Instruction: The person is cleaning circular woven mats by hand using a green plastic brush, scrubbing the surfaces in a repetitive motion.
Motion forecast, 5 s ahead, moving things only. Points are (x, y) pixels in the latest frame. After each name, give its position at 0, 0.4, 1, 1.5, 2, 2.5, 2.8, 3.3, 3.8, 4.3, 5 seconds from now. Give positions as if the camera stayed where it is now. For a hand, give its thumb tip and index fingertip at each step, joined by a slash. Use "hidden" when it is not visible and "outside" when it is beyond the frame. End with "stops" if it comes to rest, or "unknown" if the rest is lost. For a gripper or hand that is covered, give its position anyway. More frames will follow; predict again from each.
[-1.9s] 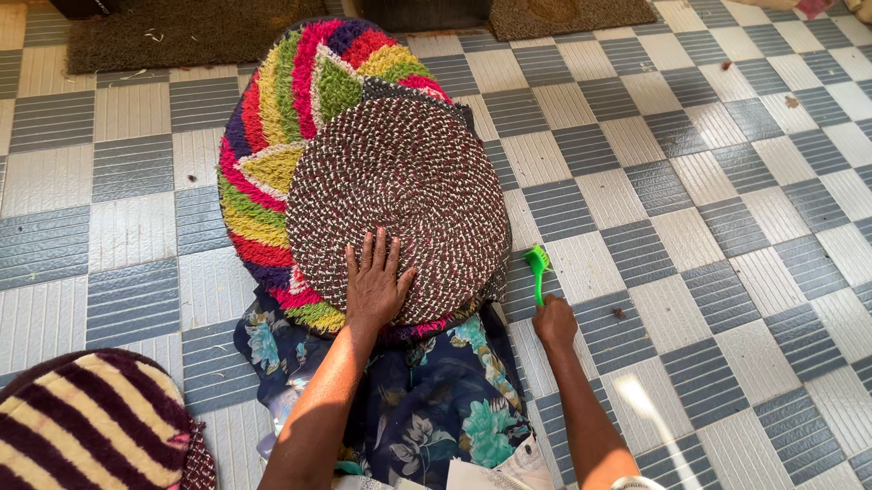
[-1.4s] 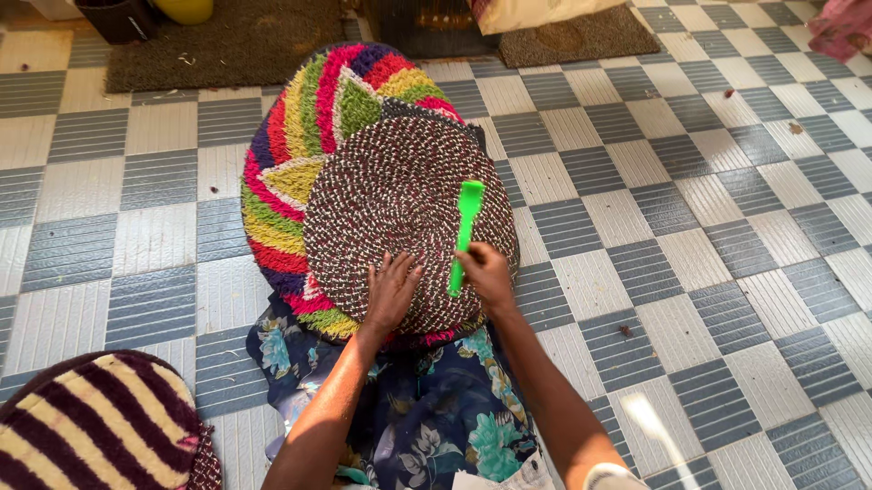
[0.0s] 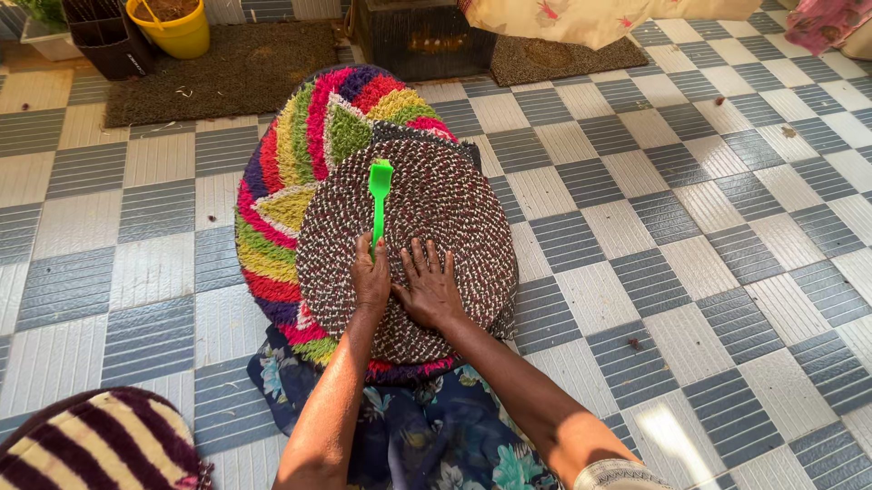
green plastic brush: (379, 200) (407, 217) (380, 189) (377, 180) (438, 169) (377, 185) (411, 173) (403, 176) (446, 176) (398, 181) (481, 186)
left hand: (381, 241)/(382, 239) (393, 260)/(397, 255) (416, 297)/(403, 258) (416, 290)/(405, 257) stops
right hand: (393, 283)/(404, 249) (401, 253)/(398, 250) (400, 217)/(393, 214) (390, 207)/(389, 208) (436, 202)/(430, 204) (392, 212)/(393, 212) (418, 205)/(414, 208) (414, 207)/(413, 211) (443, 207)/(434, 211) (408, 213)/(406, 217) (462, 209)/(455, 213)

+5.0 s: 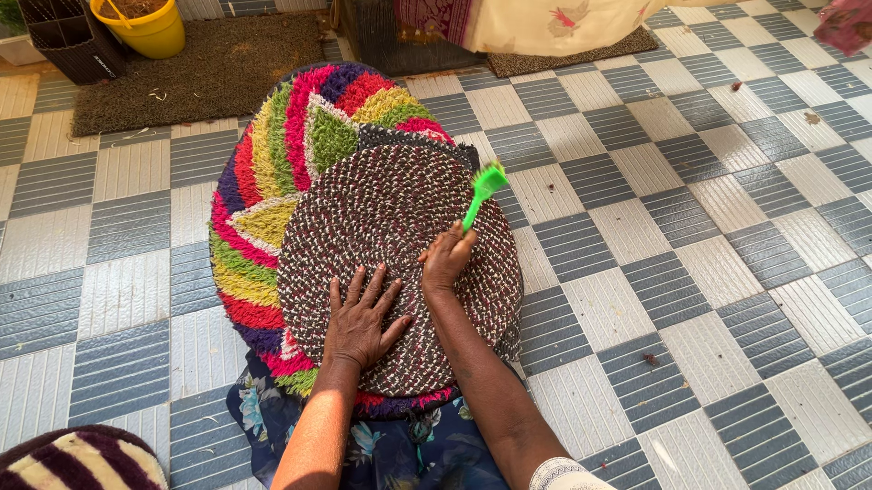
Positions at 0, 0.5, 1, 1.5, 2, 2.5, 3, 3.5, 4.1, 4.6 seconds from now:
green plastic brush: (478, 197) (432, 188) (439, 189) (466, 195) (399, 190) (337, 224) (345, 211) (405, 185) (426, 183) (447, 187)
right hand: (458, 223)/(450, 226) (433, 222)/(425, 227) (433, 223)/(427, 229) (449, 222)/(442, 224) (399, 227)/(397, 233) (365, 241)/(371, 254) (368, 237)/(367, 244) (417, 217)/(409, 229) (431, 220)/(423, 227) (450, 220)/(437, 227)

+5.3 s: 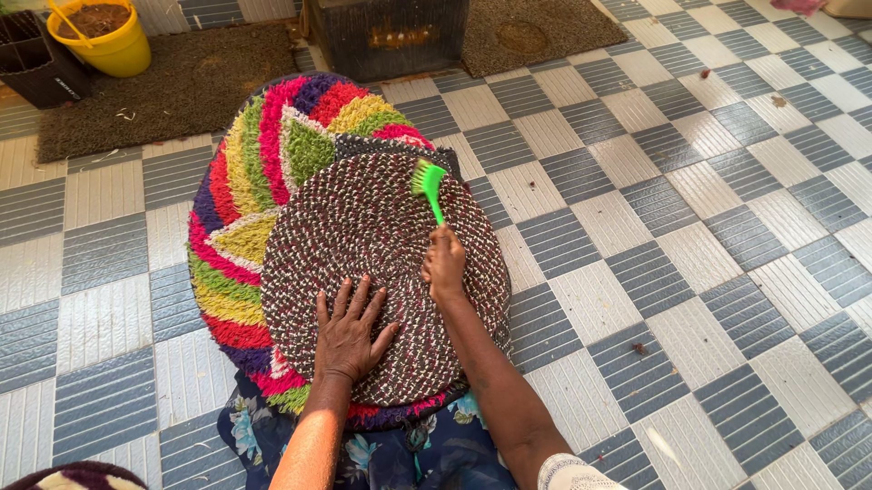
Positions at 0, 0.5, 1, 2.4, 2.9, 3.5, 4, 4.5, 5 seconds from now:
green plastic brush: (432, 195) (467, 196) (479, 215) (423, 192) (508, 230) (348, 197) (404, 206) (383, 203) (432, 205)
right hand: (442, 228)/(429, 238) (474, 223)/(465, 236) (493, 238)/(484, 251) (436, 211)/(431, 227) (516, 246)/(504, 259) (367, 222)/(366, 238) (423, 229)/(414, 240) (398, 230)/(392, 238) (445, 232)/(438, 241)

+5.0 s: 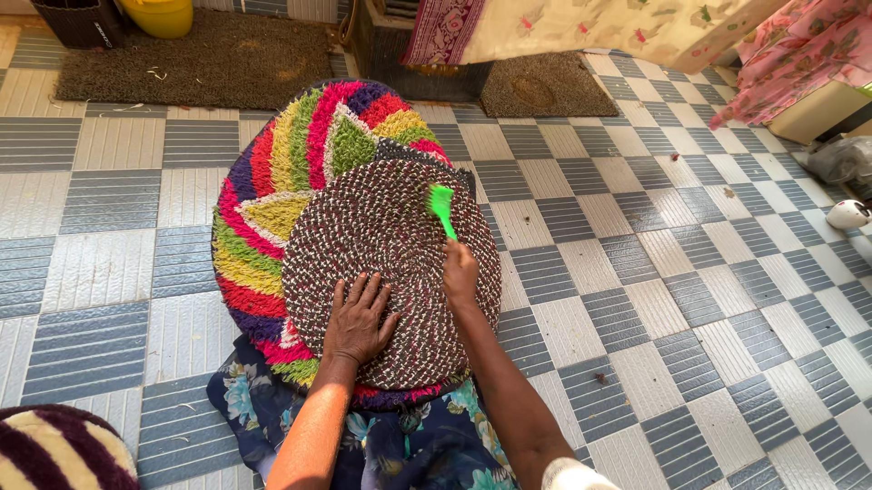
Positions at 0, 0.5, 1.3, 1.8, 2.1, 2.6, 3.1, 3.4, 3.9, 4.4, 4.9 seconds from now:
green plastic brush: (444, 215) (399, 191) (460, 207) (459, 211) (498, 248) (454, 199) (515, 263) (480, 236) (412, 227) (407, 212) (373, 213)
left hand: (396, 314)/(386, 285) (393, 312)/(384, 283) (392, 312)/(383, 284) (393, 310)/(384, 283) (393, 311)/(385, 283) (391, 309)/(383, 281) (393, 312)/(386, 284) (392, 309)/(385, 282) (412, 284)/(406, 264) (397, 248)/(398, 256) (365, 248)/(363, 255)
right hand: (452, 241)/(442, 249) (410, 220)/(401, 224) (460, 237)/(452, 239) (468, 234)/(457, 244) (506, 270)/(495, 282) (465, 222)/(457, 236) (521, 282)/(512, 291) (472, 260)/(466, 261) (406, 262)/(399, 257) (406, 292)/(410, 266) (408, 291)/(410, 267)

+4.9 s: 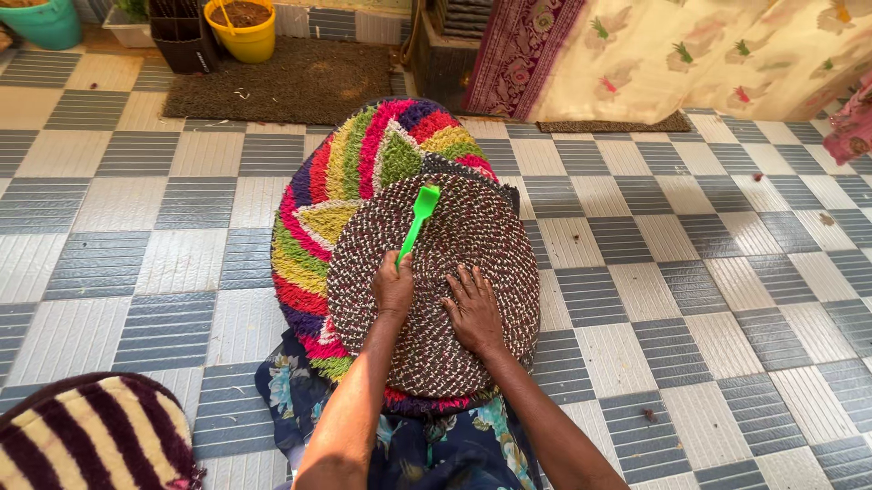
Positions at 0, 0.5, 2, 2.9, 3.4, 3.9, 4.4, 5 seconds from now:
green plastic brush: (417, 222) (379, 222) (362, 236) (342, 243) (428, 229) (340, 238) (445, 223) (364, 234)
left hand: (407, 255)/(406, 261) (381, 258)/(385, 264) (367, 268)/(371, 272) (352, 273)/(356, 280) (423, 263)/(424, 270) (342, 270)/(345, 276) (430, 257)/(427, 264) (371, 265)/(372, 272)

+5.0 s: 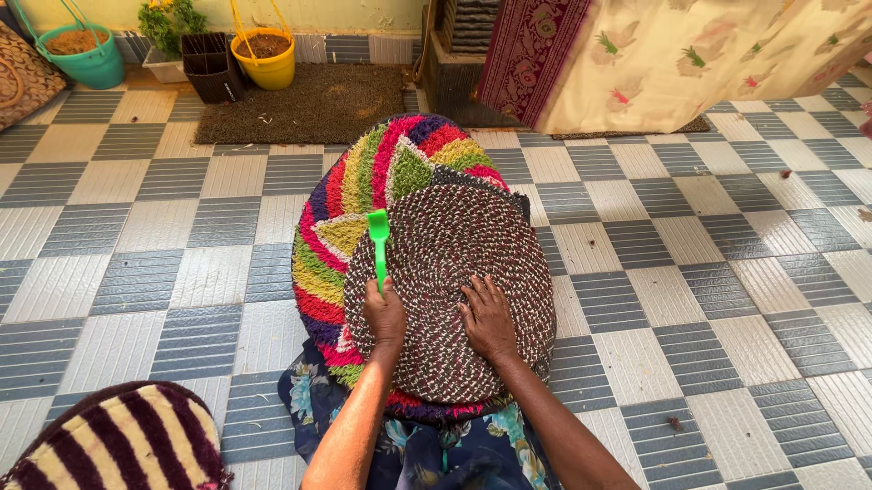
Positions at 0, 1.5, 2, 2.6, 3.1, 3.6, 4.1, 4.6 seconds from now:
green plastic brush: (380, 246) (425, 227) (439, 222) (372, 247) (441, 215) (400, 241) (426, 234) (398, 244)
left hand: (387, 276)/(389, 282) (417, 260)/(419, 264) (437, 258)/(441, 262) (381, 278)/(383, 281) (438, 245)/(440, 250) (405, 277)/(409, 283) (419, 265)/(420, 269) (399, 278)/(403, 283)

